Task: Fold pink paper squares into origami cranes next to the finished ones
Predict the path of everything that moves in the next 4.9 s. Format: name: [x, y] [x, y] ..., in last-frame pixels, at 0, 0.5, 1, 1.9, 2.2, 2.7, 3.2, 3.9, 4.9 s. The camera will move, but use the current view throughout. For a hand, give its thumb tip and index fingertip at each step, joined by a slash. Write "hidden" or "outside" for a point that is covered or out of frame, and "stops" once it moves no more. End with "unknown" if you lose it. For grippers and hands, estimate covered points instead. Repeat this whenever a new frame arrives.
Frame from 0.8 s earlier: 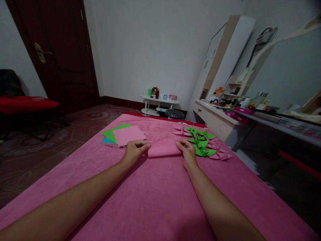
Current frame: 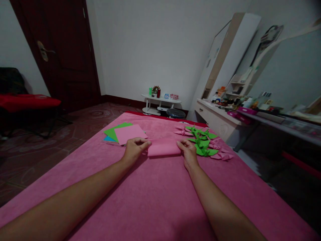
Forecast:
pink folded paper sheet: [164, 149] [164, 148] [164, 148] [164, 148] [165, 154] [163, 157] [168, 159] stops
left hand: [151, 142]/[149, 144] [151, 142]/[149, 144] [151, 143]/[149, 144] [151, 143]/[147, 137] [152, 151]/[150, 145] [150, 155]/[154, 152] [155, 163]/[171, 160] [161, 162]/[166, 162] [163, 164]/[170, 160]
right hand: [177, 142]/[180, 141] [177, 142]/[180, 141] [177, 142]/[179, 142] [177, 142]/[179, 142] [175, 147]/[177, 146] [174, 154]/[175, 149] [173, 154]/[174, 152] stops

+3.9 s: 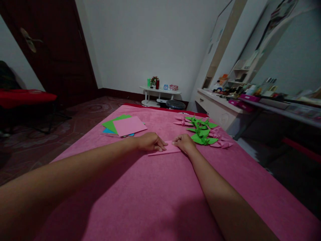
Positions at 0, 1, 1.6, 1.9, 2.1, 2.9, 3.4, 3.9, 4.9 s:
pink folded paper sheet: [167, 149] [167, 148] [166, 149] [167, 149] [166, 148] [166, 143] [167, 131] [175, 149] [173, 148]
left hand: [161, 151]/[166, 151] [163, 153]/[170, 149] [150, 159]/[167, 151] [155, 157]/[165, 150] [164, 147]/[166, 145] [167, 139]/[159, 138] [164, 128]/[158, 132] [173, 133]/[170, 131] [164, 127]/[153, 134]
right hand: [173, 144]/[174, 143] [173, 144]/[174, 143] [173, 144]/[175, 142] [173, 144]/[176, 140] [173, 144]/[176, 140] [176, 132]/[178, 131] [167, 131]/[168, 136] [175, 140]/[179, 144] [174, 141]/[178, 144]

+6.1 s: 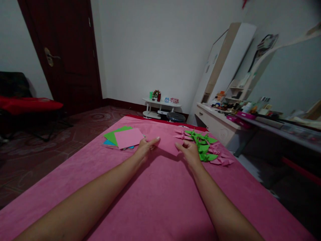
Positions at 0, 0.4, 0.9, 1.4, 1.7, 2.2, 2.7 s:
left hand: [160, 138]/[158, 139] [158, 141]/[157, 144] [158, 141]/[153, 147] [157, 141]/[154, 145] [154, 137]/[152, 140] [156, 139]/[154, 137] [157, 141]/[152, 138]
right hand: [175, 143]/[178, 147] [178, 144]/[184, 152] [178, 146]/[183, 152] [178, 146]/[182, 152] [177, 145]/[178, 151] [177, 144]/[177, 150] [176, 145]/[178, 154]

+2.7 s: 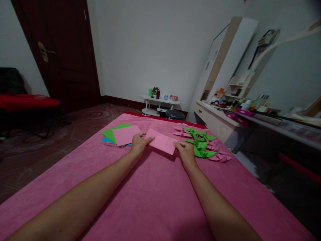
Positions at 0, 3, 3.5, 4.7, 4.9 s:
pink folded paper sheet: [161, 141] [163, 157] [165, 158] [163, 158] [165, 151]
left hand: [155, 138]/[151, 135] [153, 158]/[162, 158] [154, 159]/[163, 157] [157, 158]/[162, 159] [157, 153]/[159, 153]
right hand: [175, 142]/[176, 151] [149, 175]/[152, 157] [147, 177]/[151, 162] [167, 154]/[173, 156] [170, 148]/[176, 152]

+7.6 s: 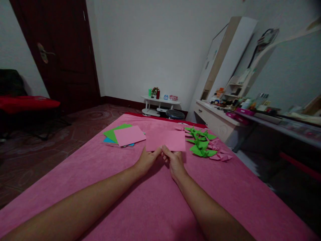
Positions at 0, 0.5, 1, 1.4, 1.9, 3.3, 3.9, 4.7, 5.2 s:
pink folded paper sheet: [166, 141] [158, 135] [159, 137] [162, 138] [177, 133] [159, 136] [164, 156] [160, 152] [164, 146]
left hand: [165, 146]/[162, 153] [157, 140]/[155, 151] [163, 147]/[160, 153] [158, 147]/[158, 143] [147, 140]/[147, 143] [158, 144]/[153, 151] unknown
right hand: [164, 146]/[164, 156] [170, 142]/[169, 148] [164, 145]/[162, 153] [165, 146]/[164, 154] [179, 140]/[176, 145] [175, 146]/[177, 149] [172, 145]/[170, 141] [167, 153]/[161, 152] [169, 147]/[168, 148]

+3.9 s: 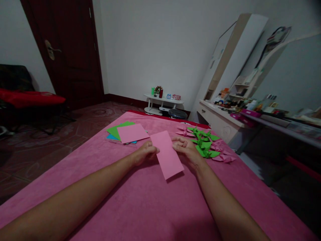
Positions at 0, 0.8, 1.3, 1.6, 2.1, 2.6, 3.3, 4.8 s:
pink folded paper sheet: [167, 154] [162, 150] [167, 145] [165, 147] [165, 146] [166, 152] stops
right hand: [175, 144]/[172, 140] [169, 152]/[164, 151] [172, 146]/[170, 147] [169, 147]/[170, 149] [170, 146]/[170, 147] [170, 147]/[173, 152] [173, 145]/[174, 145] [174, 145]/[179, 144]

